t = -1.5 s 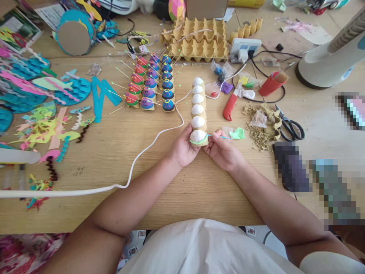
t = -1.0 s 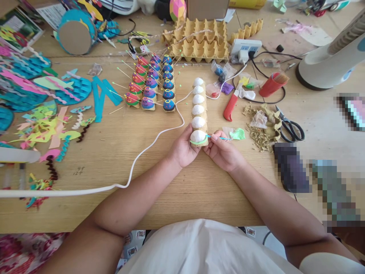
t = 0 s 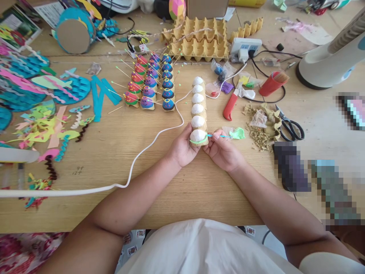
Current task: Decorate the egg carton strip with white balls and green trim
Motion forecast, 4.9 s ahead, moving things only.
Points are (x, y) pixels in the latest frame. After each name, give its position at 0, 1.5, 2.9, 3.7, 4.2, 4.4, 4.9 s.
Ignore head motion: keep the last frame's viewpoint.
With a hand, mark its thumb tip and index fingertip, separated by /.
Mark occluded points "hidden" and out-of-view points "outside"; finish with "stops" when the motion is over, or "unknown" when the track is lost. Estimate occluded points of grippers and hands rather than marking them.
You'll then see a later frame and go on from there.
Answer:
thin blue sculpting tool: (217, 136) (216, 138) (216, 139) (216, 140) (215, 140) (215, 140) (221, 146)
right hand: (214, 134)/(216, 138) (213, 135)/(217, 140) (212, 138)/(215, 141) (210, 139)/(213, 143) (210, 138)/(214, 141) (209, 139)/(213, 141) (207, 142)/(217, 147)

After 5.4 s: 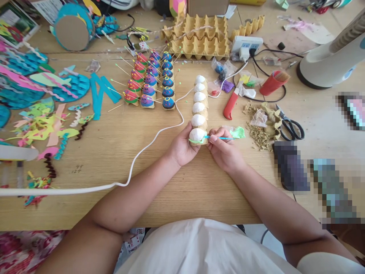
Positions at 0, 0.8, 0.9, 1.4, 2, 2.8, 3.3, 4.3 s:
left hand: (191, 123)/(198, 121) (192, 123)/(202, 121) (192, 123)/(203, 121) (192, 123)/(204, 119) (194, 123)/(205, 121) stops
right hand: (211, 136)/(218, 140) (215, 135)/(220, 139) (216, 135)/(221, 139) (215, 134)/(221, 138) (219, 134)/(222, 138) (218, 134)/(222, 139) (215, 135)/(220, 141) (220, 134)/(223, 138)

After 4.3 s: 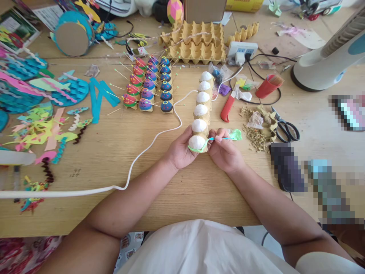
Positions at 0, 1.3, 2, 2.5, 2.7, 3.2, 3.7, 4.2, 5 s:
thin blue sculpting tool: (219, 139) (218, 140) (225, 157) (226, 149) (228, 148) (223, 135) (219, 141) stops
right hand: (216, 137)/(220, 141) (214, 139)/(218, 142) (210, 148)/(216, 152) (212, 144)/(219, 148) (212, 144)/(220, 147) (221, 133)/(222, 137) (214, 141)/(218, 144) stops

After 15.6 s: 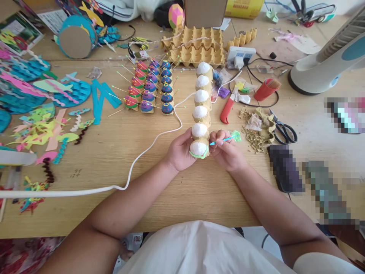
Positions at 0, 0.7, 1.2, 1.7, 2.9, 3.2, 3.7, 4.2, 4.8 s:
right hand: (217, 141)/(220, 143) (215, 141)/(220, 144) (215, 141)/(220, 144) (212, 146)/(217, 148) (209, 147)/(215, 148) (209, 147)/(214, 148) (213, 146)/(220, 147) (209, 148)/(215, 149) (226, 129)/(224, 141)

